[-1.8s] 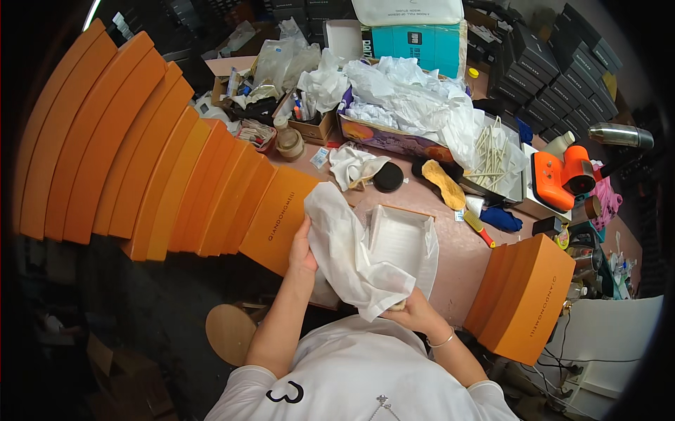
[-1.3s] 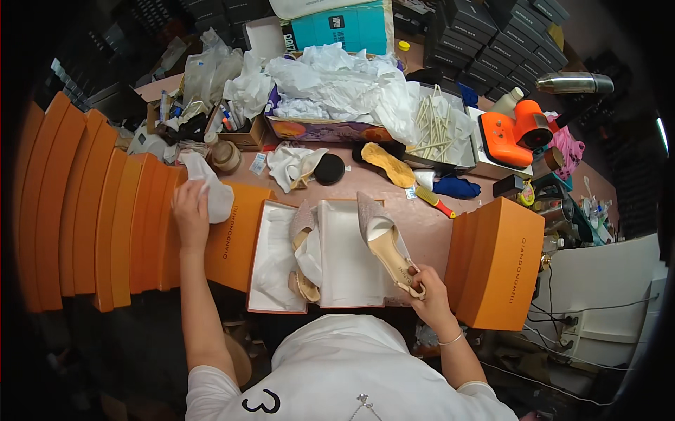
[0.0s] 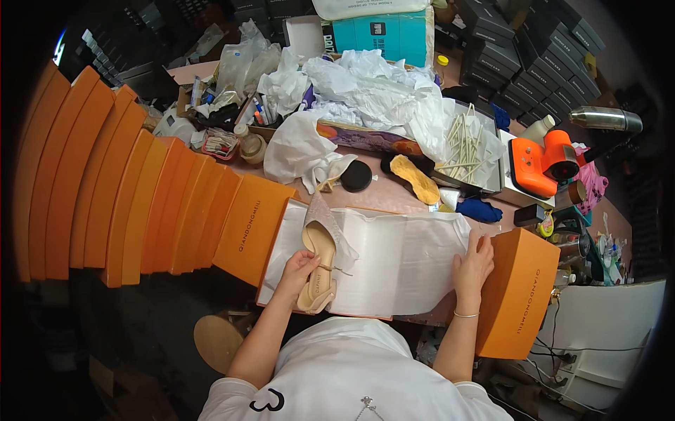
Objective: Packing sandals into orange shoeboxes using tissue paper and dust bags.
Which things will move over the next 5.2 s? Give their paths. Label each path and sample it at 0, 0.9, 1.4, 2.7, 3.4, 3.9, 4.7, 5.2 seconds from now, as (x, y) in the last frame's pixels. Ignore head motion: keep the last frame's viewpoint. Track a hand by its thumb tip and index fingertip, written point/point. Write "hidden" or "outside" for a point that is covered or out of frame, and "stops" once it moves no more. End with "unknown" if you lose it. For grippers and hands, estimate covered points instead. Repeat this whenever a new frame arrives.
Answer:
translucent box lining paper: (422, 258) (401, 262) stops
large white tissue sheet: (426, 124) (426, 124) (426, 124) (426, 124) (444, 128) (454, 125) (447, 116) (454, 132)
yellow-handled brush: hidden hidden hidden (385, 104) (385, 104) (410, 118) (375, 93) (375, 93)
left hand: (316, 256)/(314, 256) (322, 262)/(316, 252) (327, 207)/(328, 194) (359, 103)/(360, 79) (338, 127)/(337, 126) (394, 129)/(400, 119) (382, 121)/(386, 114) (403, 134)/(405, 134)
right hand: (460, 253)/(471, 232) (390, 202)/(388, 180) (381, 87)/(382, 87) (373, 133)/(367, 127) (439, 133)/(443, 118) (465, 130)/(466, 117) (451, 118)/(452, 109) (465, 135)/(466, 128)

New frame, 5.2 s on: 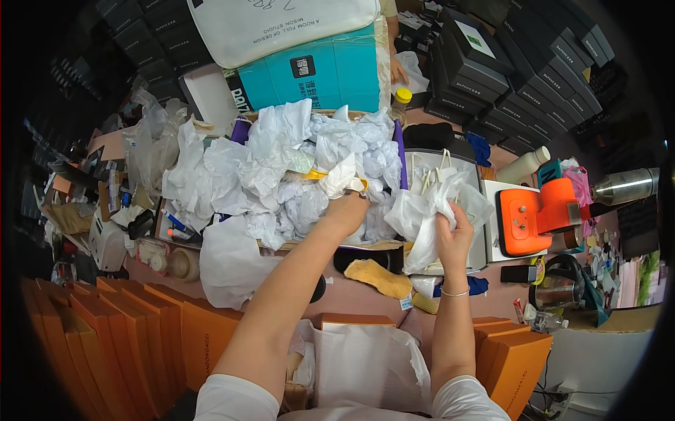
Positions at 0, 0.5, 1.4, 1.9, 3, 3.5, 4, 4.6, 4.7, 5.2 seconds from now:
glittery pointed sandal: (296, 368) (296, 368) (296, 368) (280, 360) (325, 409) (289, 371) (285, 374) (308, 403) stops
translucent box lining paper: (371, 366) (371, 366) (371, 366) (357, 372) (340, 371) stops
large white tissue sheet: (427, 216) (424, 207) (378, 227) stops
white toe insert: hidden (355, 186) (343, 333) (408, 344) stops
white toe insert: hidden hidden hidden hidden hidden hidden (331, 218) (305, 388) (305, 385) (299, 376)
left hand: (357, 212)/(360, 207) (347, 194)/(344, 192) (278, 354)/(277, 348) (281, 357)/(282, 352) (322, 406)/(309, 379) (286, 373)/(269, 355) (286, 376)/(290, 374) (316, 403)/(310, 386) (322, 408)/(314, 389) (316, 399)/(316, 387)
right hand: (441, 215)/(442, 203) (437, 210)/(438, 193) (337, 362)/(337, 346) (375, 381)/(381, 375) (306, 369)/(283, 358) (327, 241)/(325, 235) (343, 216)/(342, 219) (325, 403)/(316, 392) (322, 401)/(316, 393) (310, 389)/(309, 383)

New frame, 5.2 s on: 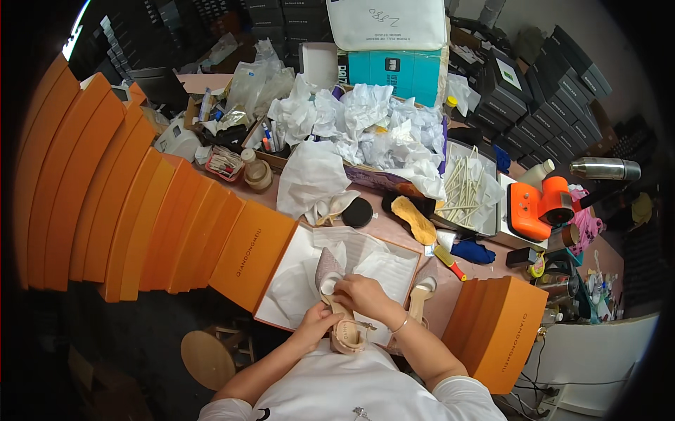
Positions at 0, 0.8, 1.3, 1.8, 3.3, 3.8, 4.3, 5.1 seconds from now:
glittery pointed sandal: (336, 301) (321, 293) (325, 280) stops
crumpled white tissue paper: (365, 108) (365, 108) (344, 121) (343, 302) (323, 295) (339, 297) (331, 296) (334, 319)
left hand: (339, 312)/(339, 304) (318, 307)/(312, 301) (329, 218)/(332, 208) (348, 283)/(348, 276) (309, 281)/(326, 278) (327, 291)/(330, 273) (321, 293)/(328, 287) (315, 308)/(314, 298)
right hand: (340, 293)/(340, 287) (391, 166)/(391, 164) (358, 148)/(362, 139) (347, 318)/(343, 308) (346, 309)/(332, 297) (340, 307)/(335, 293) (352, 309)/(347, 294) (334, 326)/(337, 298)

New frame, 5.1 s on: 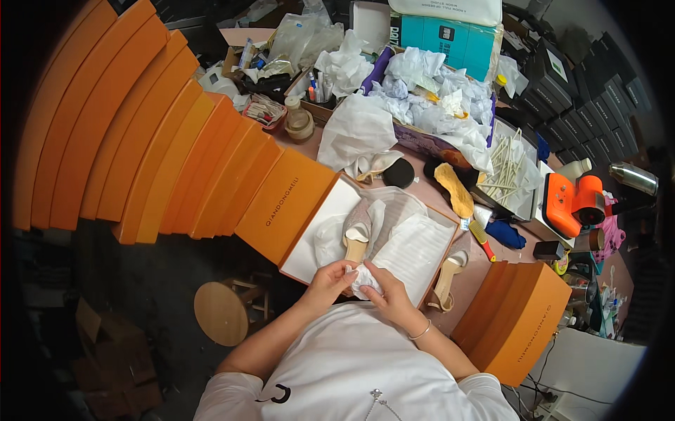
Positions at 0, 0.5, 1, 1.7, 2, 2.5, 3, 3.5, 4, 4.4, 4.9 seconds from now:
glittery pointed sandal: (356, 242) (356, 253) (369, 256) (374, 259) (357, 249) (364, 255) (360, 247) (356, 253) (342, 269) stops
crumpled white tissue paper: (364, 280) (360, 235) (369, 233) (370, 238) (354, 228) (364, 235) (359, 227) hidden hidden hidden hidden
crumpled white tissue paper: hidden hidden hidden hidden hidden hidden (421, 65) (415, 73) (442, 67) (368, 161) (402, 223)
left hand: (347, 266)/(346, 255) (354, 258)/(355, 252) (369, 271)/(372, 260) (369, 282)/(372, 261) (353, 269)/(358, 253) (362, 274)/(365, 257) (354, 265)/(358, 250) (344, 249)/(344, 243) (367, 211)/(368, 203) (344, 161)/(363, 165) (365, 236)/(376, 240)
right hand: (364, 287)/(372, 258) (359, 239)/(366, 226) (372, 238)/(373, 215) (374, 231)/(391, 199) (364, 243)/(363, 223) (367, 243)/(377, 226) (370, 226)/(377, 197) (418, 103)/(419, 98) (466, 64)/(457, 61) (360, 213)/(357, 204) (398, 224)/(387, 224)

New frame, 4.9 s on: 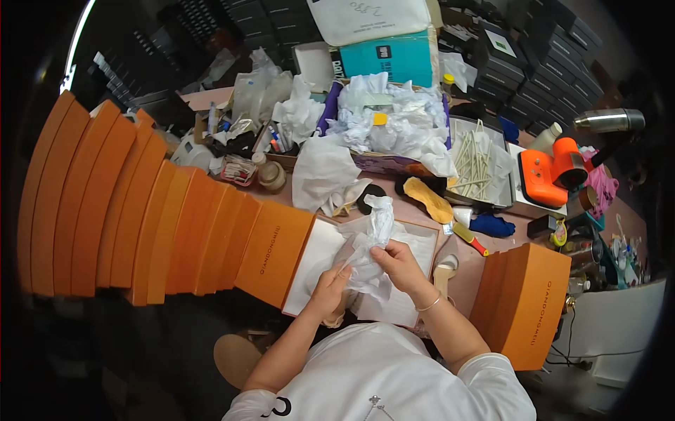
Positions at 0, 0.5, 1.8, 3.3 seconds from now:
crumpled white tissue paper: (369, 247) (358, 249) (374, 268) (380, 283)
left hand: (346, 266)/(359, 267) (350, 274)/(356, 269) (327, 313)/(332, 299) (341, 291)/(351, 282)
right hand: (371, 249)/(362, 251) (357, 264)/(363, 235) (410, 225)/(404, 216) (410, 237)/(405, 235)

